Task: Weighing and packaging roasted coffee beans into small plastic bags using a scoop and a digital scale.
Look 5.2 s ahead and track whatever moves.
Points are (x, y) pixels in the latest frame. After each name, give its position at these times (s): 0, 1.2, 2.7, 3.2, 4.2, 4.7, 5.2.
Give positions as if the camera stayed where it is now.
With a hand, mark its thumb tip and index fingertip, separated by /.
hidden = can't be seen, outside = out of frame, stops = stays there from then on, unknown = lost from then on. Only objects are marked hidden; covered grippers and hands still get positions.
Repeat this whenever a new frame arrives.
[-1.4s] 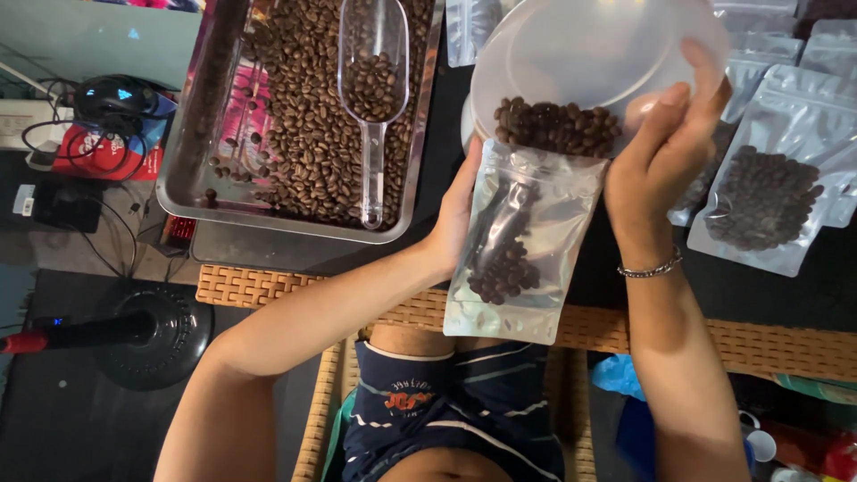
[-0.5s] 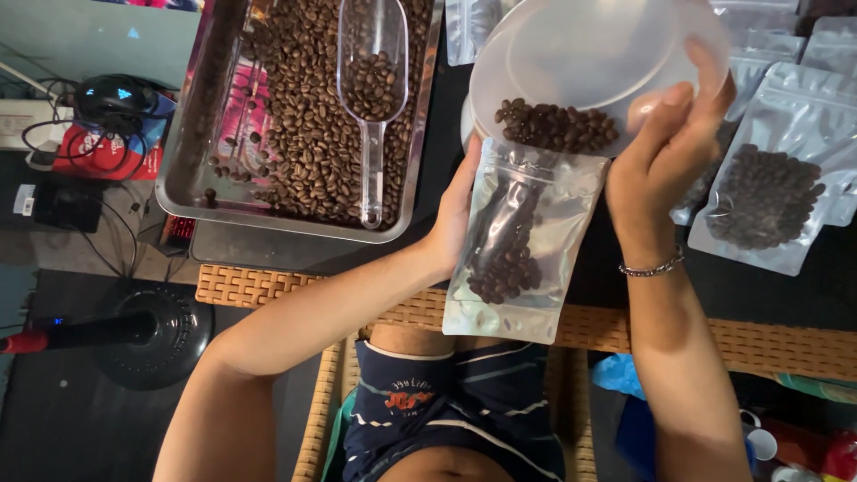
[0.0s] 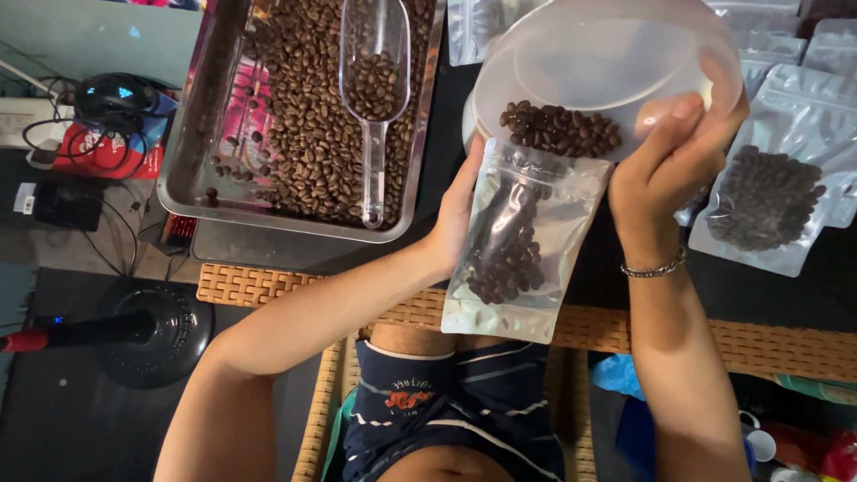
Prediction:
translucent plastic bowl: (607, 78) (607, 78) (547, 72) (524, 87) (520, 78) stops
silver zip pouch of coffee beans: (522, 242) (523, 241) (520, 248) (528, 260) (498, 195) (550, 150) (548, 134)
left hand: (484, 141)/(553, 144) (486, 142)/(556, 145) (488, 147)/(547, 151) (493, 158)/(544, 154) (426, 120)/(496, 126) (511, 188)/(520, 133) (532, 185)/(519, 154)
right hand: (695, 106)/(713, 60) (701, 116)/(724, 69) (610, 84)/(588, 87) (561, 133)/(564, 109) (612, 129)/(591, 80) (608, 137)/(599, 130) (547, 160)/(571, 137)

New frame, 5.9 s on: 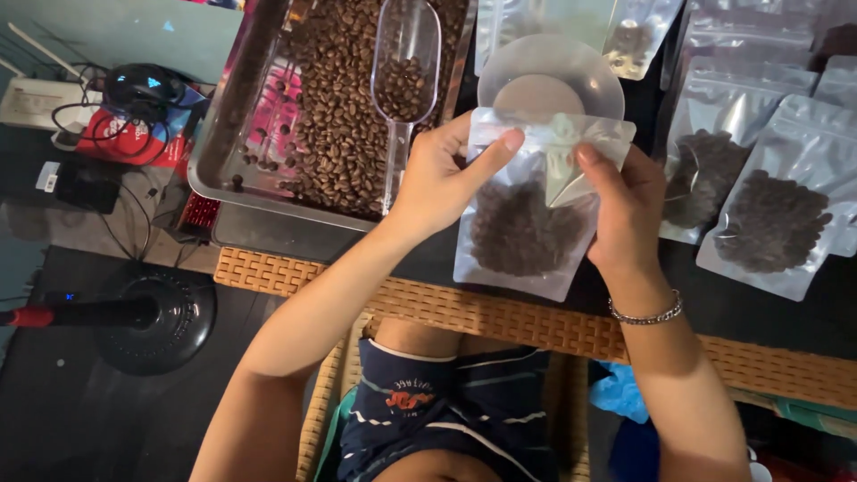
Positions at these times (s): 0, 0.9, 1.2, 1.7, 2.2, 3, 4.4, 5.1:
silver zip pouch of coffee beans: (538, 204) (543, 203) (541, 201) (539, 198) (578, 172) (698, 149) (759, 180) (745, 176)
silver zip pouch of coffee beans: (786, 198) (786, 198) (786, 198) (786, 198) (786, 198) (800, 188) outside outside
left hand: (518, 141)/(518, 142) (554, 152)/(547, 145) (554, 153)/(547, 148) (519, 136)/(514, 170) (548, 182)/(525, 188) (664, 148)/(643, 146) (742, 269)/(672, 146) (696, 206)/(675, 166)
right hand: (572, 144)/(572, 157) (551, 145)/(567, 152) (548, 141)/(566, 148) (607, 120)/(584, 153) (670, 98)/(641, 131) (764, 212)/outside (842, 219)/outside (738, 246)/(809, 211)

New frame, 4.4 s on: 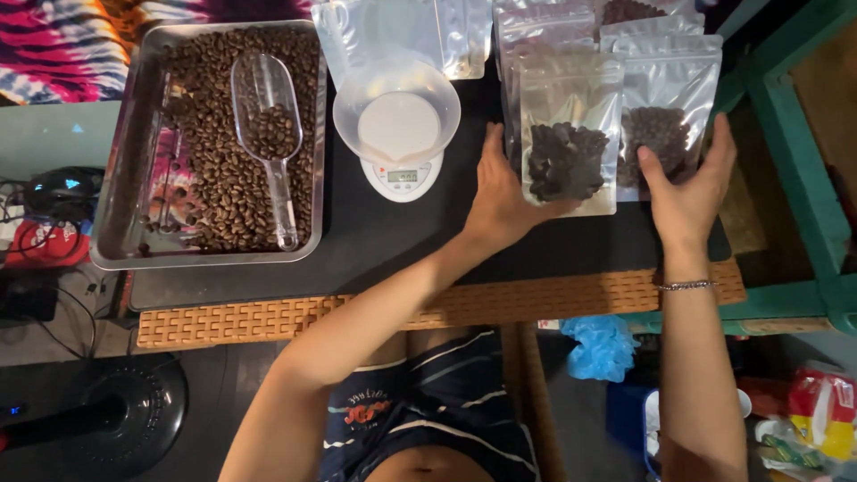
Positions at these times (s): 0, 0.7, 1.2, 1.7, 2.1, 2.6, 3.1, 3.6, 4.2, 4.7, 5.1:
silver zip pouch of coffee beans: (569, 137) (565, 135) (562, 124) (566, 133) (515, 145) stops
clear plastic scoop: (270, 135) (270, 135) (270, 135) (270, 135) (270, 135) (270, 135) (270, 135) (245, 140) (242, 187) (231, 214) (218, 172)
silver zip pouch of coffee beans: (666, 123) (660, 119) (659, 120) (661, 122) (663, 120) (609, 145) stops
left hand: (574, 211)/(498, 126) (537, 170)/(518, 142) (531, 151)/(513, 131) (541, 166)/(504, 128) (521, 218)/(493, 164) (240, 112)/(255, 122) (209, 118)/(212, 119) (205, 111)/(212, 130) (165, 86)/(185, 126) (175, 96)/(199, 124) (185, 99)/(217, 141)
right hand: (646, 151)/(722, 116) (576, 194)/(611, 151) (572, 185)/(607, 141) (648, 157)/(707, 122) (664, 151)/(713, 120) (437, 154)/(445, 144) (270, 200)/(227, 202) (258, 191)/(228, 191) (237, 242)/(216, 227) (226, 267)/(204, 247) (206, 204)/(200, 185)

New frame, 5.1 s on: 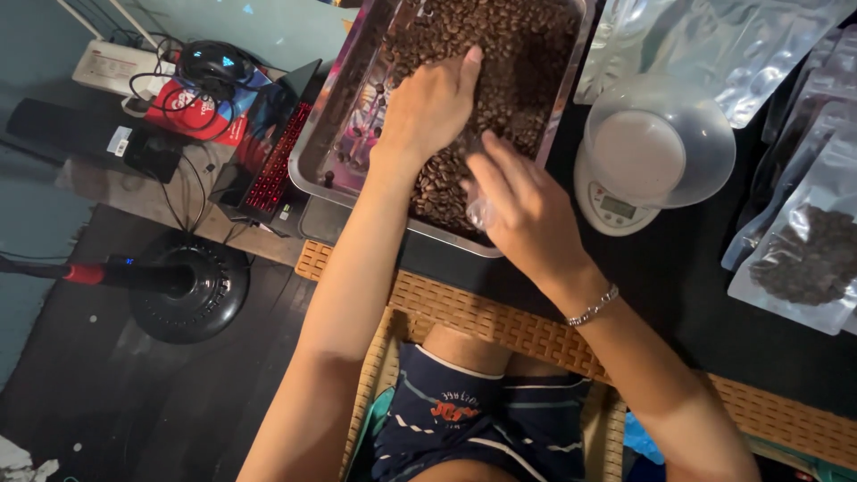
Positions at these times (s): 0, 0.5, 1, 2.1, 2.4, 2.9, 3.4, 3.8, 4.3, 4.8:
clear plastic scoop: (471, 141) (491, 119) (493, 110) (551, 84) (600, 84) (715, 136) (778, 141) (795, 146) (791, 154) (793, 155)
left hand: (478, 52)/(465, 101) (470, 69)/(464, 80) (459, 87)/(454, 94) (481, 40)/(483, 6) (517, 67)/(524, 19) (617, 162)/(635, 79) (620, 132)/(615, 89) (612, 181)/(613, 121) (602, 172)/(611, 114) (582, 149)/(587, 85)
right hand: (470, 178)/(473, 157) (462, 210)/(500, 129) (484, 200)/(472, 188) (624, 197)/(614, 181) (727, 179)/(692, 167) outside/(828, 168) outside outside outside outside

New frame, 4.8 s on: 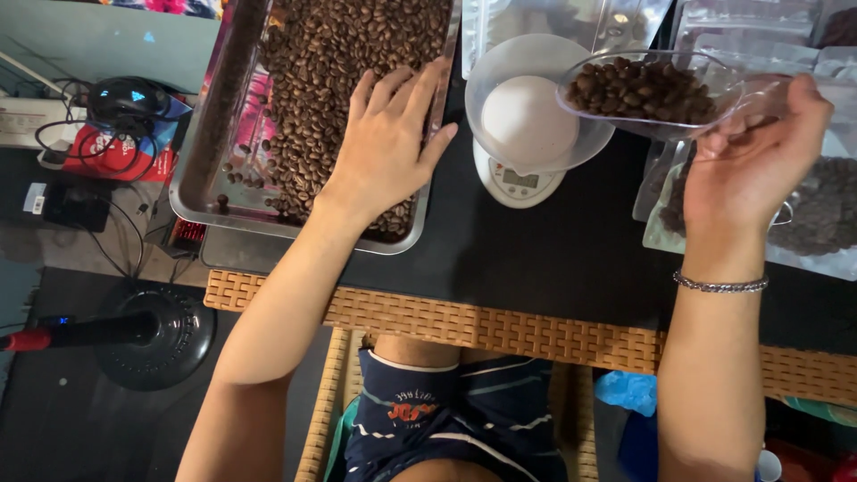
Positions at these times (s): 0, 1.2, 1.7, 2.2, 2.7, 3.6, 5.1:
clear plastic scoop: (667, 96) (651, 99) (656, 98) (663, 95) (676, 89) (686, 88) (680, 96)
left hand: (453, 129)/(438, 63) (451, 141)/(436, 83) (449, 120)/(444, 66) (442, 113)/(446, 80) (443, 114)/(446, 80) (442, 115)/(446, 85) (455, 125)/(447, 85)
right hand: (794, 87)/(761, 113) (765, 83)/(746, 100) (776, 84)/(751, 108) (784, 85)/(757, 108) (800, 88)/(771, 114) (823, 94)/(777, 112) (800, 95)/(781, 96)

